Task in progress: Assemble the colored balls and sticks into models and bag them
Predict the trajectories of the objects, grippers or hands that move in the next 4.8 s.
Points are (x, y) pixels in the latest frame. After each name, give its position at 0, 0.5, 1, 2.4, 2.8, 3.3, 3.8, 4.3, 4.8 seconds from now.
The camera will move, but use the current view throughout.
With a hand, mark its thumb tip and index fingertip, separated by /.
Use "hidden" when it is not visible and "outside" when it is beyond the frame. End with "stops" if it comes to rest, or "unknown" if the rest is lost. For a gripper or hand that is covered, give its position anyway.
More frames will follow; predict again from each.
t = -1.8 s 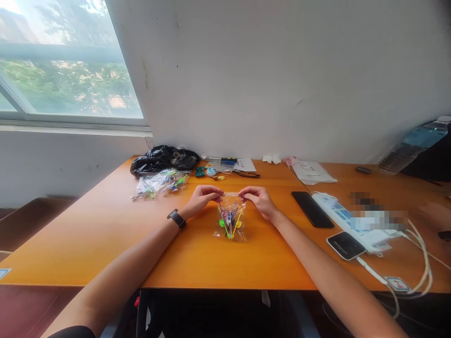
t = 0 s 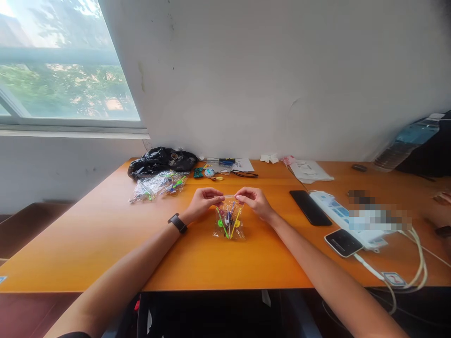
clear bag of ball-and-stick models: (229, 219) (232, 220) (231, 215) (229, 223) (227, 222) (204, 198) (183, 189) (193, 187) (193, 185)
left hand: (227, 198)/(224, 197) (227, 200)/(223, 203) (223, 197)/(222, 195) (230, 207)/(225, 208) (227, 203)/(220, 207) (230, 209)/(232, 201) (203, 194)/(208, 190) (197, 189)/(191, 180) (200, 185)/(196, 177)
right hand: (236, 197)/(235, 197) (233, 198)/(233, 201) (238, 194)/(235, 192) (231, 204)/(232, 208) (234, 204)/(233, 205) (229, 205)/(226, 203) (229, 209)/(228, 207) stops

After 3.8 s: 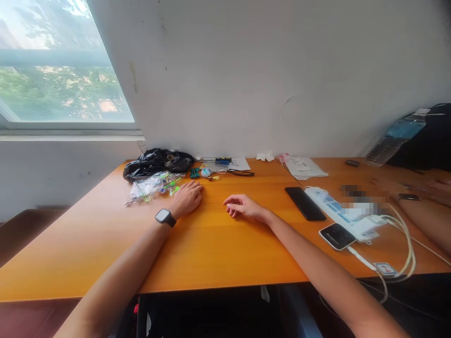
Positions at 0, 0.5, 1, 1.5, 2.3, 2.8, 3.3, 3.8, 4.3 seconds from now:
clear bag of ball-and-stick models: (178, 190) (188, 187) (187, 185) (179, 186) (180, 189) (185, 192) stops
pile of bagged colored models: (151, 189) (151, 189) (151, 189) (151, 189) (141, 191) (150, 189) (155, 194) (147, 198) (141, 199)
left hand: (200, 194)/(204, 190) (193, 189)/(187, 181) (196, 185)/(192, 177) (182, 185)/(183, 182) (176, 182)/(171, 180) (163, 183)/(158, 177) (159, 190)/(150, 187) (173, 195)/(172, 187) (183, 197)/(183, 184)

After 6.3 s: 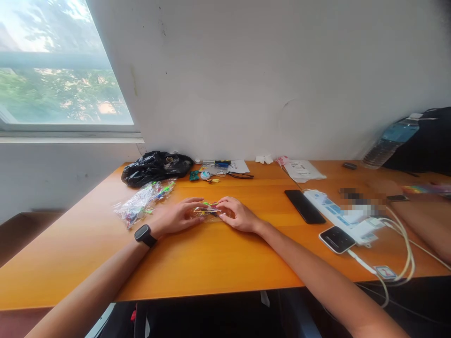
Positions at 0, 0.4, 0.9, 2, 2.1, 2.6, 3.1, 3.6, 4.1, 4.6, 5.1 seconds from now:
small clear zip bag: (209, 210) (206, 202) (206, 202) (206, 212) (205, 212) (204, 207) (203, 209) (208, 210) (206, 216) (203, 210) (190, 194)
bunch of colored balls and sticks: (210, 210) (202, 202) (205, 202) (208, 213) (208, 213) (209, 209) (211, 212) (211, 211) (215, 219) stops
blue stick with ball: hidden hidden hidden hidden hidden (216, 213) (220, 217) (222, 221) (225, 225) (224, 219) (215, 221)
left hand: (204, 219)/(210, 207) (197, 209)/(199, 199) (194, 208)/(196, 194) (201, 209)/(202, 203) (200, 208)/(202, 204) (194, 202)/(194, 199) (192, 202)/(191, 195) (197, 211)/(201, 204) (200, 219)/(205, 211) (195, 205)/(197, 200) (186, 193)/(186, 188)
right hand: (222, 215)/(216, 210) (226, 211)/(222, 212) (222, 220)/(216, 210) (216, 235)/(208, 219) (217, 232)/(211, 220) (219, 223)/(213, 212) (221, 227)/(219, 218) (219, 244)/(208, 217) (216, 244)/(205, 223) (221, 224)/(211, 218) (218, 229)/(221, 219)

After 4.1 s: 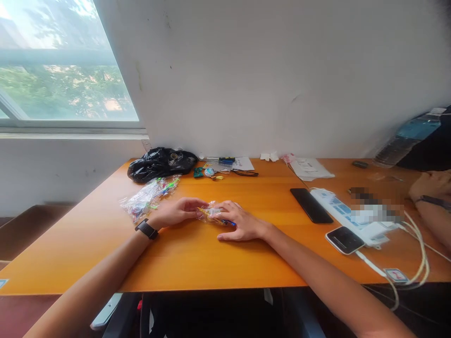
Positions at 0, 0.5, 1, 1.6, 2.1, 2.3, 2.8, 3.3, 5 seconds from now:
small clear zip bag: (210, 213) (207, 206) (194, 191) (180, 183) (202, 199) (206, 197) (202, 189) (197, 182) (207, 163)
bunch of colored balls and sticks: (218, 216) (224, 215) (221, 215) (223, 215) (226, 218) (226, 220) (227, 216) (229, 216) (231, 215)
white stick with ball: hidden hidden (215, 202) (213, 212) (219, 214) (219, 212) (218, 212) (219, 212) (222, 209)
black stick with ball: hidden hidden hidden hidden hidden (222, 229) (217, 221) (224, 225) (221, 219)
blue stick with ball: (228, 223) (228, 216) (219, 218) (227, 220) (228, 221) (230, 221) stops
left hand: (203, 215)/(209, 207) (199, 201)/(200, 197) (190, 189)/(190, 185) (177, 185)/(177, 181) (195, 201)/(194, 191) (194, 196)/(195, 191) unknown
right hand: (219, 241)/(209, 220) (225, 221)/(215, 214) (222, 226)/(225, 216) (221, 224)/(222, 212) (220, 232)/(214, 215) (222, 223)/(221, 215) (222, 222)/(214, 208) (224, 221)/(223, 217) (230, 211)/(224, 208)

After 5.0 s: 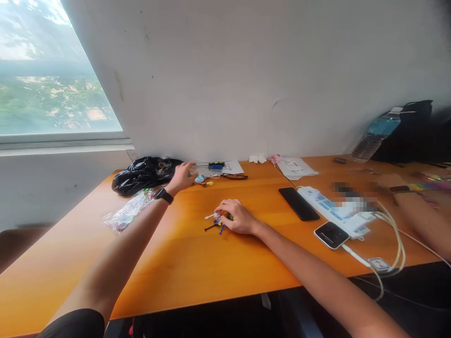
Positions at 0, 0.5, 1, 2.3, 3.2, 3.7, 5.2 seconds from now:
bunch of colored balls and sticks: (221, 222) (212, 223) hidden (227, 229) stops
white stick with ball: (213, 216) (207, 217) hidden (216, 213) hidden hidden (191, 197)
black stick with ball: (213, 226) (208, 222) hidden (208, 224) (208, 224) (208, 224) (198, 206)
left hand: (200, 174)/(198, 167) (326, 294)/(311, 257) (246, 219)/(244, 215) (215, 204)/(213, 207) (204, 189)/(200, 207) unknown

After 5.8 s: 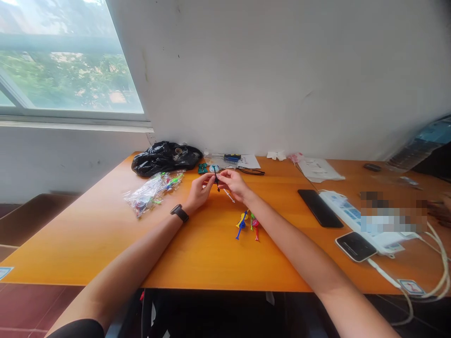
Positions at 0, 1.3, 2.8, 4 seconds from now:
black stick with ball: (216, 178) hidden (221, 197) (221, 197)
blue stick with ball: (242, 225) (242, 225) (227, 220) (218, 185)
left hand: (216, 178)/(219, 179) (218, 193)/(215, 191) (209, 192)/(208, 189) (222, 188)/(217, 189)
right hand: (213, 175)/(220, 177) (220, 188)/(220, 185) (234, 219)/(235, 214) (217, 188)/(218, 184)

